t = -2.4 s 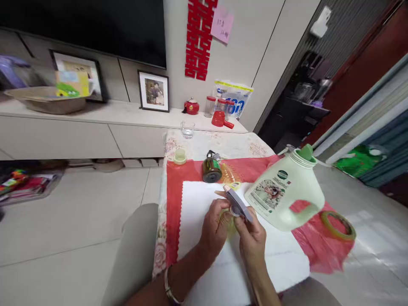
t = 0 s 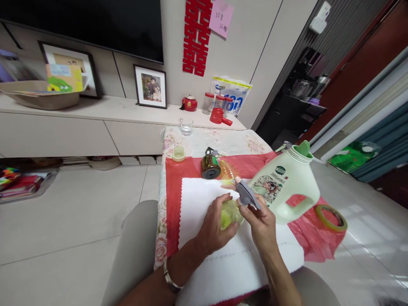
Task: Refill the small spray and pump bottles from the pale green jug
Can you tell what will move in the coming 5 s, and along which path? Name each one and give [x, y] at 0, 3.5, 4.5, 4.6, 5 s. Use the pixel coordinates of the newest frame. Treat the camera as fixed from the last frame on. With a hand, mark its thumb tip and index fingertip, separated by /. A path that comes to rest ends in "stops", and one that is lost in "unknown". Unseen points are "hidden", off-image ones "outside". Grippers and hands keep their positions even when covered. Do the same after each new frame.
clear yellowish spray bottle with grey trigger: [235, 210] [310, 182] stops
small yellow ribbed bottle: [227, 173] [227, 173] [229, 183] [229, 185] [231, 191]
left hand: [235, 223]/[230, 196] [235, 237]/[244, 230] unknown

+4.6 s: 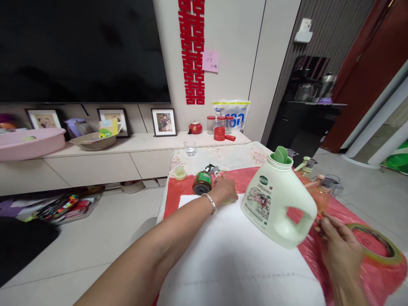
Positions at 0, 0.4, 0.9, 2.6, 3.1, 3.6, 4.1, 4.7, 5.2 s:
small yellow ribbed bottle: [228, 201] [226, 207] [219, 211] stops
pale green detergent jug: [278, 201] [278, 201] [278, 201] [315, 203] [319, 220] [325, 244] [316, 239] [308, 232] [307, 230]
left hand: [236, 202]/[232, 186] [235, 209]/[230, 192] [228, 228]/[226, 204] [224, 229]/[215, 200] [223, 230]/[214, 200] [224, 231]/[215, 201] stops
right hand: [320, 219]/[324, 215] [316, 219]/[321, 214] [314, 220]/[316, 214] [335, 213]/[353, 209] unknown

